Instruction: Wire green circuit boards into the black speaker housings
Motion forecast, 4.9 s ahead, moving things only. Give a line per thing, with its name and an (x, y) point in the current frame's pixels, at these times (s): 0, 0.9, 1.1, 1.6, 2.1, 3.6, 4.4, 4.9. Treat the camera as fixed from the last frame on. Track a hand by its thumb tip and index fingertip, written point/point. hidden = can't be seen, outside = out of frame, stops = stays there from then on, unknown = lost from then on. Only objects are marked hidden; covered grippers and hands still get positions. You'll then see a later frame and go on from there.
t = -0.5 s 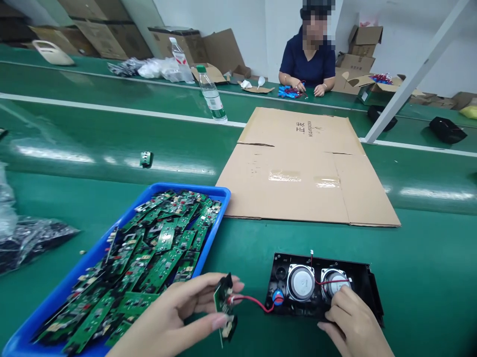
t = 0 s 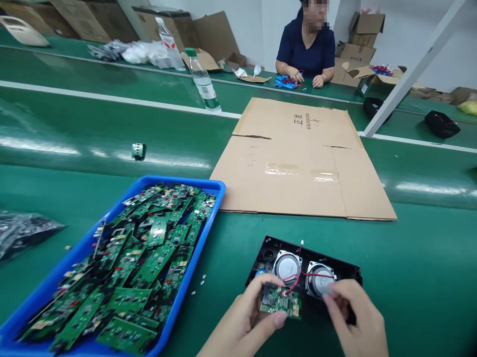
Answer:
green circuit board: (281, 301) (280, 289) (280, 289) (286, 293) (290, 293) (273, 295) (283, 284) (284, 281)
left hand: (284, 303)/(284, 289) (285, 295)/(289, 277) (284, 295)/(289, 277) (288, 302)/(296, 281) (287, 296)/(298, 279) (272, 302)/(283, 286) (284, 285)/(290, 269) (285, 285)/(292, 271)
right hand: (326, 295)/(324, 289) (309, 289)/(297, 292) (310, 289)/(294, 286) (305, 288)/(296, 291) (303, 287)/(295, 290) (286, 288)/(293, 258) (305, 287)/(295, 290) (303, 288)/(294, 290)

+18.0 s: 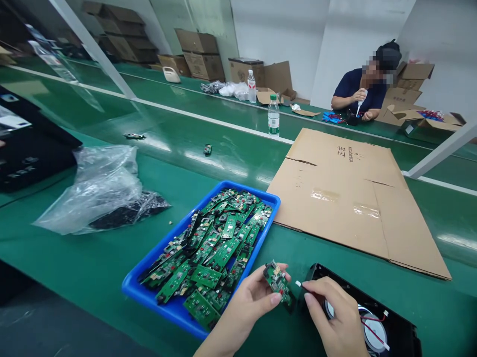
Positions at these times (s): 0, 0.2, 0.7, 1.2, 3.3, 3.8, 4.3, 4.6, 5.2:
green circuit board: (279, 285) (279, 283) (288, 287) (289, 291) hidden hidden (342, 328) (343, 327) (351, 333)
left hand: (285, 290)/(284, 267) (290, 289)/(280, 278) (291, 295)/(295, 276) (291, 298)/(291, 282) unknown
right hand: (309, 295)/(298, 294) (303, 297)/(295, 303) (300, 295)/(295, 303) (302, 297)/(297, 309) (375, 331)/(361, 338) (370, 332)/(360, 338) (365, 336)/(355, 352) (363, 337)/(354, 356) (357, 331)/(344, 325)

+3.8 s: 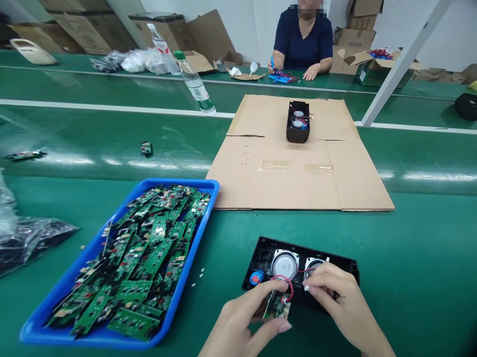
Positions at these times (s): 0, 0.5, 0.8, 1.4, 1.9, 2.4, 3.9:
green circuit board: hidden (286, 287) (286, 286) (288, 291) (284, 284) (277, 281) (276, 287)
right hand: (310, 283)/(302, 291) (305, 288)/(300, 303) (304, 289)/(300, 306) (298, 286)/(292, 283) (326, 271)/(326, 268) (303, 281)/(293, 287) (297, 281)/(290, 276)

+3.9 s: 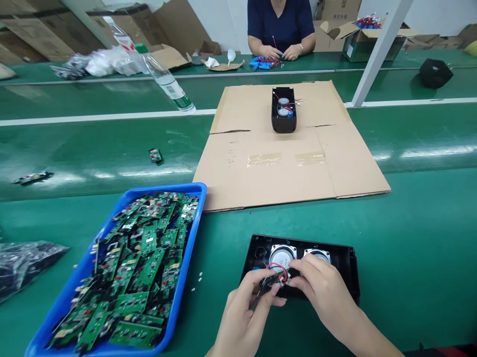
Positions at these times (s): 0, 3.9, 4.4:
black speaker housing: (283, 109) (278, 102) (275, 147)
small green circuit board: (155, 156) (182, 149) (128, 198)
left hand: (274, 280)/(278, 277) (194, 157)/(190, 154) (135, 196)/(139, 192)
right hand: (292, 275)/(287, 269) (290, 125)/(280, 117) (279, 155)/(275, 149)

